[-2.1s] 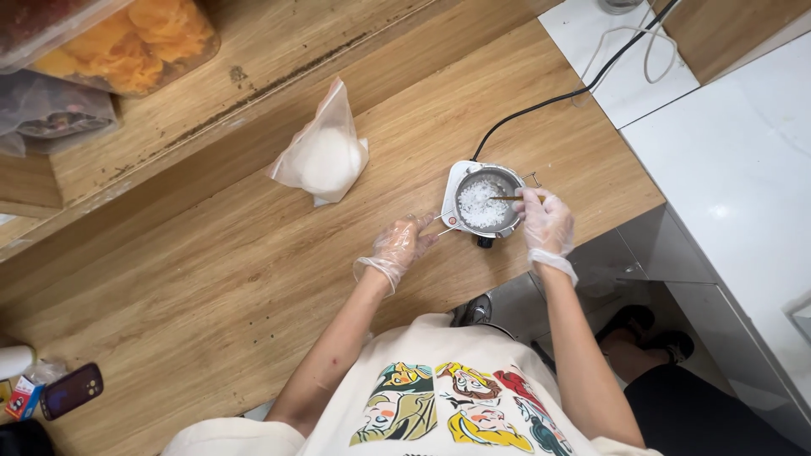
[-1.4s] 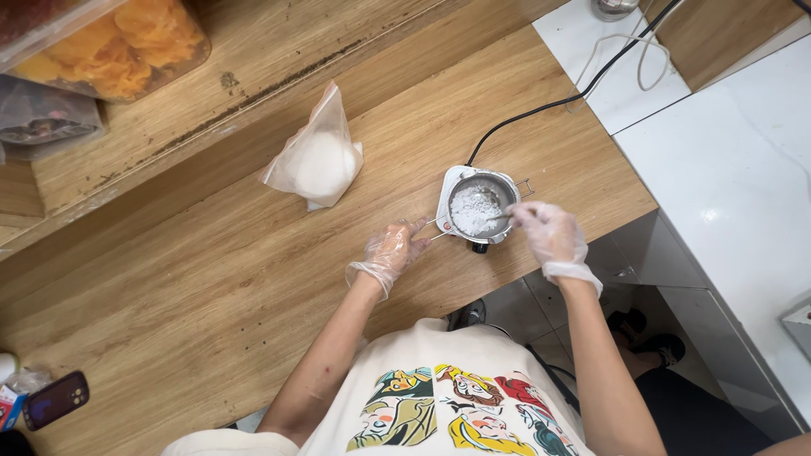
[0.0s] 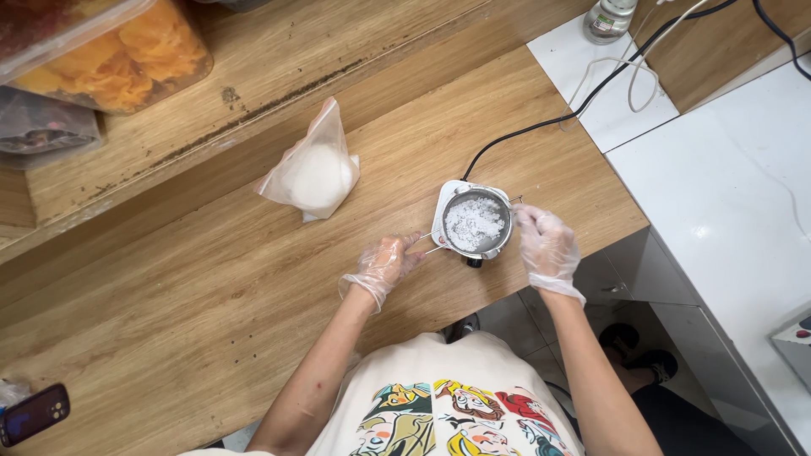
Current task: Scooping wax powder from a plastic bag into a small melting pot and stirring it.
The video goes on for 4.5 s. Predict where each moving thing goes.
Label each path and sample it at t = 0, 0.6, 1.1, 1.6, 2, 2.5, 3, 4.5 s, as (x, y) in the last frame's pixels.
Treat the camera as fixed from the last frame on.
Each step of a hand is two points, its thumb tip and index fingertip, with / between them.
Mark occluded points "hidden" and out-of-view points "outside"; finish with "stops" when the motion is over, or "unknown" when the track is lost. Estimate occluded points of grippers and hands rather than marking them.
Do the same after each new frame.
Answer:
small gold metal spoon: (506, 209) (501, 234) (490, 230) (497, 227) (512, 212) (499, 210) (493, 218) (477, 231)
left hand: (424, 255)/(421, 234) (423, 257)/(420, 235) (424, 259)/(419, 238) (422, 259)/(418, 236) (414, 263)/(405, 232) (409, 267)/(410, 246) (410, 267)/(410, 246) (414, 271)/(410, 248)
right hand: (520, 213)/(515, 212) (530, 229)/(521, 230) (513, 223)/(506, 225) (518, 220)/(513, 221) (527, 213)/(521, 212) (509, 225)/(505, 216) (506, 236)/(501, 229) (487, 238)/(483, 237)

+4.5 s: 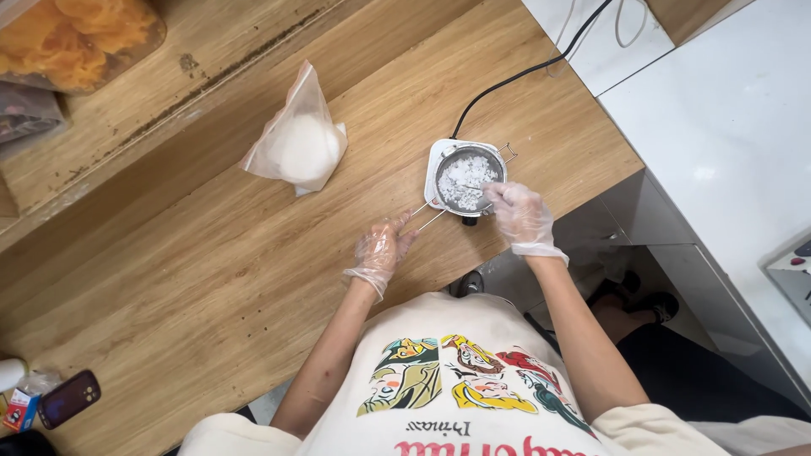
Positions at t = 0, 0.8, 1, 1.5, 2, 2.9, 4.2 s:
small gold metal spoon: (478, 187) (480, 182) (488, 196) (498, 161) (486, 173) (490, 188) (491, 200)
right hand: (488, 194)/(484, 194) (490, 187)/(487, 186) (495, 189)/(493, 193) (515, 167)/(511, 165) (505, 168)/(498, 169) (514, 178)/(510, 180) (511, 191)/(503, 196)

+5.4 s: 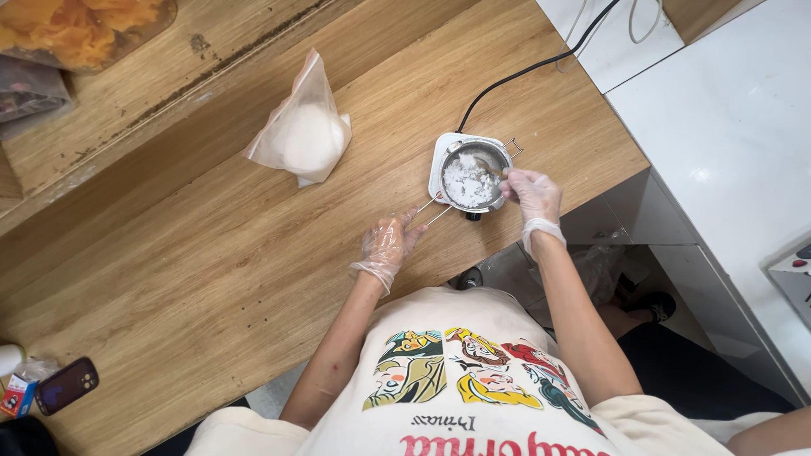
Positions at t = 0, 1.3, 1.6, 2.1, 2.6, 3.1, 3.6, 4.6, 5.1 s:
small gold metal spoon: (497, 175) (494, 193) (507, 165) (490, 182) (499, 174) (478, 169) (503, 174) (503, 175) (509, 180)
right hand: (513, 172)/(510, 173) (513, 183)/(511, 186) (518, 167)/(514, 167) (510, 179)/(503, 181) (506, 169)/(501, 171) (490, 161)/(485, 169) (510, 175)/(508, 181) (515, 180)/(513, 188) (520, 173)/(515, 182)

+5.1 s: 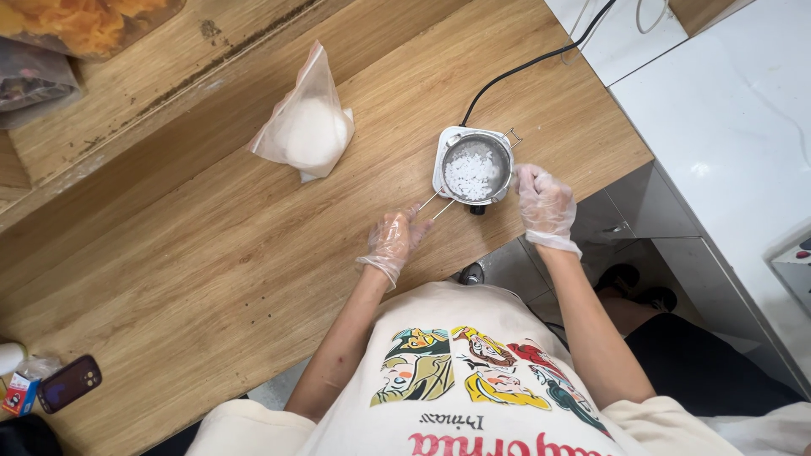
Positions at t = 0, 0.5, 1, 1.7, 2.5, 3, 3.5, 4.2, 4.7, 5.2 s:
small gold metal spoon: (511, 175) (503, 184) (499, 186) (502, 184) (475, 168) (498, 159) (484, 191) (500, 152) (482, 181) (501, 180)
right hand: (522, 168)/(517, 177) (517, 169)/(514, 186) (517, 172)/(510, 181) (522, 155)/(515, 169) (486, 165)/(482, 171) (508, 155)/(505, 162) (503, 175)/(498, 178) (513, 158)/(513, 165) (501, 175)/(493, 178) (517, 174)/(513, 183)

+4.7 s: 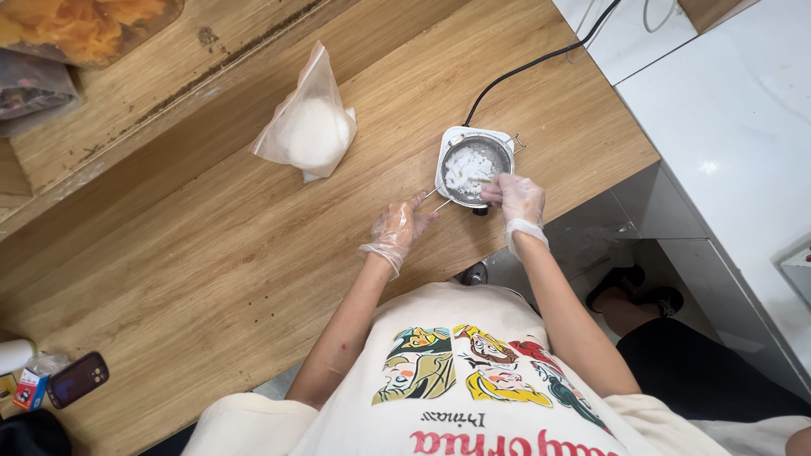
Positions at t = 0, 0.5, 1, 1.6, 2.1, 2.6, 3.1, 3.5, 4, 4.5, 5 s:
small gold metal spoon: (483, 181) (502, 180) (503, 162) (482, 191) (475, 156) (477, 167) (496, 149) (499, 155) (500, 155) (498, 155) (477, 162)
left hand: (438, 215)/(424, 194) (437, 216)/(424, 194) (438, 213)/(425, 191) (427, 221)/(415, 181) (419, 222)/(427, 197) stops
right hand: (502, 175)/(494, 178) (518, 173)/(514, 183) (516, 160)/(510, 164) (504, 180)/(498, 194) (489, 155)/(485, 158) (494, 162)/(490, 166) (514, 154)/(508, 155) (525, 148)/(521, 150) (525, 146)/(521, 150) (520, 144)/(519, 148) (490, 156)/(487, 166)

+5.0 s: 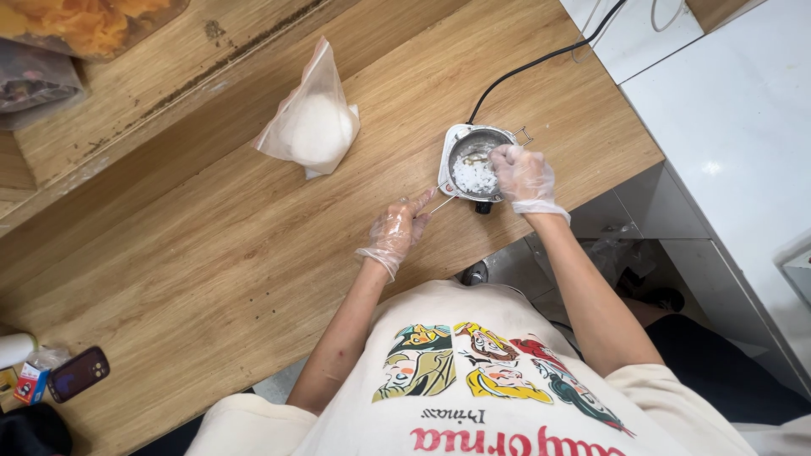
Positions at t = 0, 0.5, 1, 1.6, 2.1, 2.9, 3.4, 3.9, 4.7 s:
small gold metal spoon: (482, 158) (508, 150) (496, 174) (513, 177) (500, 154) (483, 164) (500, 188) (491, 158) (475, 183)
right hand: (495, 153)/(492, 162) (516, 152)/(517, 150) (515, 166)/(509, 169) (524, 166)/(521, 174) (516, 151)/(510, 156) (497, 162)/(490, 170) (521, 177)/(516, 183) (505, 162)/(500, 163) (485, 180)/(485, 182)

